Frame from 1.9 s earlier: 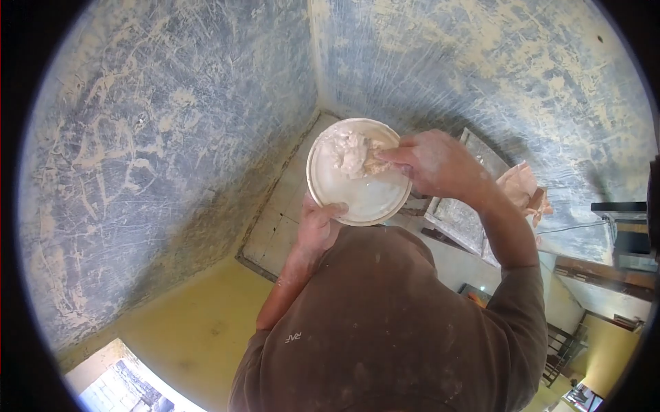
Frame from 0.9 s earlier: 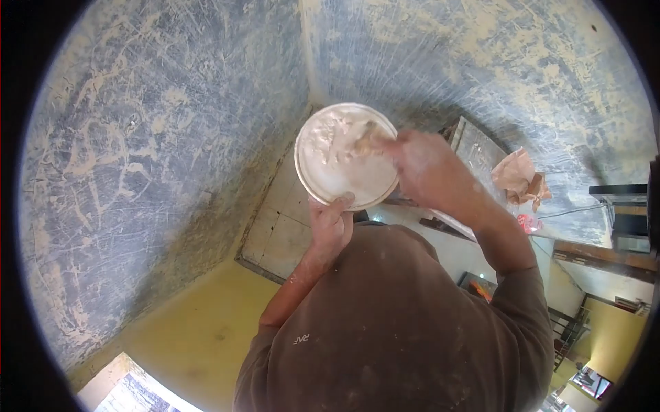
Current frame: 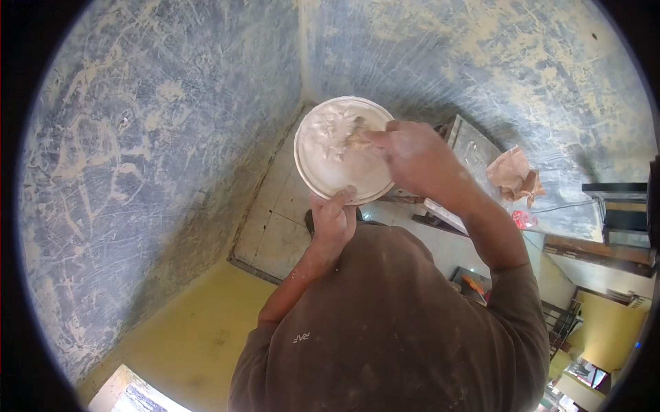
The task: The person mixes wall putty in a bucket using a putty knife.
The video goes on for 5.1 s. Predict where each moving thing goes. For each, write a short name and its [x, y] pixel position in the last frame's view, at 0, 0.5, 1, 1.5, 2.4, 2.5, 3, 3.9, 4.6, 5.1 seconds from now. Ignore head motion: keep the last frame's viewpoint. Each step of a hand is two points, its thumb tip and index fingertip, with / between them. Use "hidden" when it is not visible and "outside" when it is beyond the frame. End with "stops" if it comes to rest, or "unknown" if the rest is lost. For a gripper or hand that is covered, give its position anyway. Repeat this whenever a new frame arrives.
round white bucket lid with putty: [346, 150] [334, 148] [336, 147] [326, 140] [377, 164] [377, 162] [385, 150] [384, 152] [375, 145] [365, 138]
wide putty knife with dark-stained blade: [361, 137] [359, 146] [356, 135] [380, 153] [400, 139] [415, 126] [400, 137] [409, 150] [403, 152] [404, 148]
left hand: [350, 189]/[332, 155] [339, 188]/[320, 153] [338, 183]/[326, 149] [331, 178]/[316, 147] [350, 192]/[355, 151] [351, 189]/[358, 149] [368, 179]/[368, 141] [370, 185]/[365, 147] [367, 181]/[355, 141] [358, 174]/[346, 138]
right hand: [386, 153]/[374, 142] [384, 163]/[366, 147] [385, 144]/[366, 129] [398, 167]/[387, 155] [425, 139]/[411, 129] [434, 129]/[418, 117] [429, 160]/[419, 141] [437, 179]/[417, 157] stops

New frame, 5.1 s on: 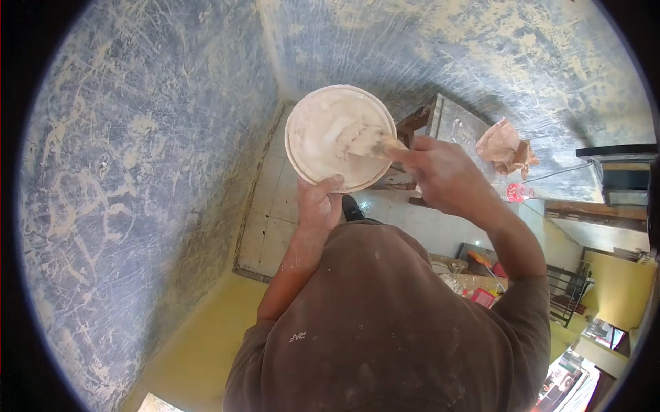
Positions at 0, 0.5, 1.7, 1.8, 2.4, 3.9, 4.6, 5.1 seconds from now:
round white bucket lid with putty: [340, 139] [351, 138] [378, 157] [385, 162] [366, 154] [350, 150] [330, 139] [325, 144]
wide putty knife with dark-stained blade: [379, 145] [373, 154] [406, 138] [402, 143] [384, 144] [369, 147] [353, 142] [329, 145]
left hand: [338, 178]/[321, 141] [355, 180]/[339, 138] [356, 187]/[363, 145] [359, 192]/[367, 149] [344, 187]/[352, 144] [333, 192]/[332, 144] [328, 179]/[315, 139] [324, 179]/[311, 142]
right hand: [415, 173]/[390, 151] [399, 179]/[379, 159] [433, 147]/[423, 146] [429, 153]/[424, 152] [423, 154]/[404, 148] [404, 167]/[385, 153] [379, 171]/[361, 151] [351, 165]/[335, 151]

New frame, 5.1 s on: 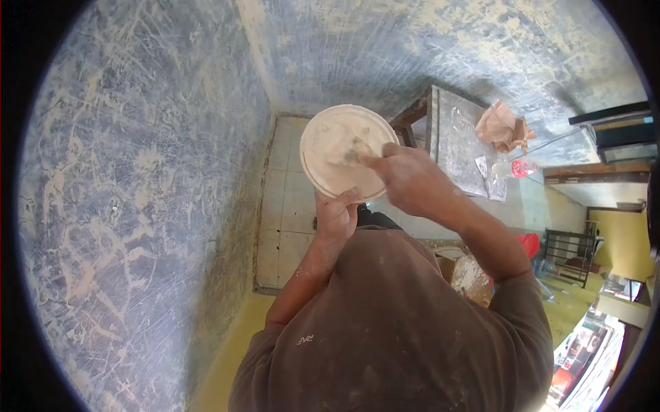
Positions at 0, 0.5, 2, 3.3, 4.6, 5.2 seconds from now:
round white bucket lid with putty: [350, 153] [339, 148] [460, 155] stops
wide putty knife with dark-stained blade: [360, 154] [389, 125] [482, 173] [464, 161] [460, 160] [458, 170]
putty knife with white-coated blade: [485, 173] [485, 173] [485, 173] [482, 169] [484, 158] [473, 158]
left hand: [357, 188]/[336, 153] [345, 189]/[323, 151] [454, 164]/[449, 146] [469, 168]/[459, 165] [458, 167]/[457, 170] [463, 178]/[457, 174]
right hand: [385, 171]/[366, 159] [420, 141]/[402, 136] [487, 176]/[482, 175] [491, 185]/[488, 173] [494, 169]/[488, 161] [480, 169]/[476, 161]

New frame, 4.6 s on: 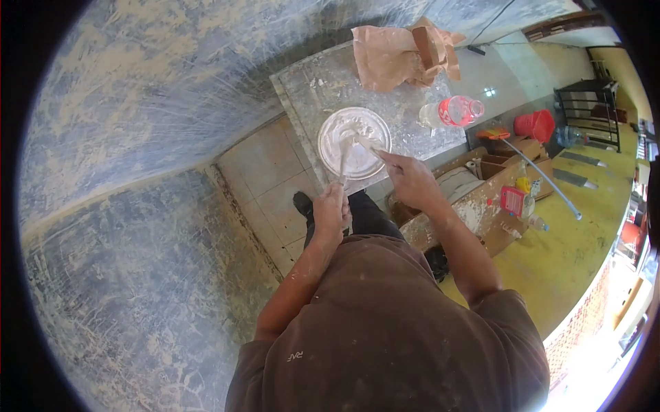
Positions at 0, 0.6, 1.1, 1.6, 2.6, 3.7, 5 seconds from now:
wide putty knife with dark-stained blade: [343, 170] [350, 181] [348, 174] [352, 169] [356, 175] [351, 171] [343, 171]
putty knife with white-coated blade: [372, 150] [358, 158] [360, 144] [369, 144] [370, 161] [394, 154] [390, 161]
left hand: [342, 186]/[346, 186] [359, 190]/[352, 184] [353, 189]/[351, 189] [357, 188]/[350, 180] [364, 190]/[359, 180] [346, 192]/[349, 194] [338, 193]/[332, 174]
right hand: [390, 166]/[380, 151] [370, 176]/[362, 163] [377, 165]/[368, 147] [383, 172]/[376, 148] [380, 169]/[374, 163] [409, 170]/[404, 157] [411, 175]/[404, 163]

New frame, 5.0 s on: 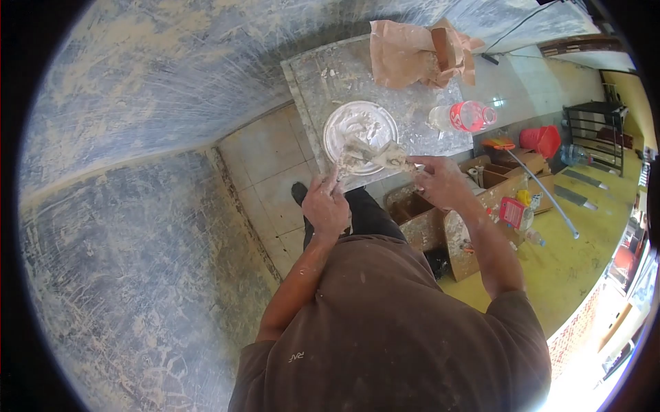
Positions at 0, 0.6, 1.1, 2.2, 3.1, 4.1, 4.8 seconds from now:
round white bucket lid with putty: [361, 138] [361, 138] [361, 138] [361, 138] [361, 138] [178, 308] [189, 347]
wide putty knife with dark-stained blade: [348, 165] [350, 163] [349, 166] [344, 159] [402, 127] [197, 301] [169, 357]
putty knife with white-coated blade: [397, 160] [379, 130] [371, 166] [396, 149] [418, 120] [256, 318] hidden
left hand: [340, 187]/[336, 167] [339, 188]/[337, 168] [346, 178]/[353, 184] [345, 178]/[347, 172] [331, 168]/[319, 166] [198, 323]/[186, 301] [208, 362]/[198, 340]
right hand: [416, 175]/[411, 163] [398, 138]/[394, 127] [377, 182]/[374, 174] [417, 169]/[412, 155] [399, 149]/[405, 130] [217, 301]/[203, 301] [161, 353]/[164, 352]

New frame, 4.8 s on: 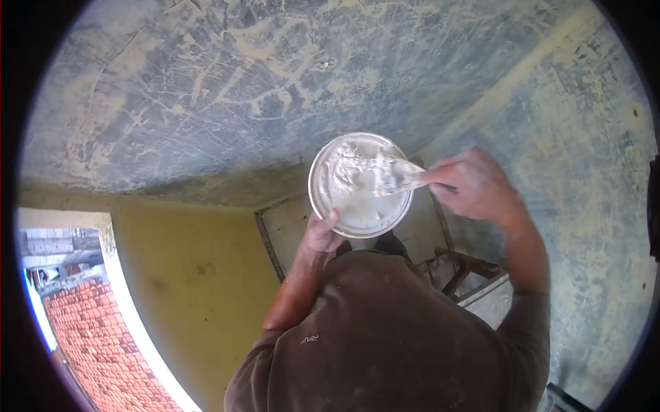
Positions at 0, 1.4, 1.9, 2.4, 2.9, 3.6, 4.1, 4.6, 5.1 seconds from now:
round white bucket lid with putty: [361, 185] [381, 191] [283, 249] [255, 268] [260, 266] [268, 276] [263, 278] stops
wide putty knife with dark-stained blade: [402, 176] [415, 169] [267, 258] [256, 265] [250, 261] [263, 275] [257, 287] [259, 288] [259, 276]
left hand: [334, 211]/[346, 187] [348, 225]/[359, 195] [264, 274]/[275, 240] [243, 287]/[256, 255] [245, 287]/[259, 254] [251, 298]/[265, 265] [250, 300]/[263, 266] [264, 318]/[260, 267] [264, 314]/[260, 262]
right hand: [437, 187]/[424, 180] [451, 164]/[440, 162] [296, 244]/[287, 241] [281, 270]/[270, 263] [277, 261]/[266, 256] [296, 272]/[283, 267] [288, 289]/[276, 284] [285, 287]/[276, 284] [285, 277]/[275, 273]

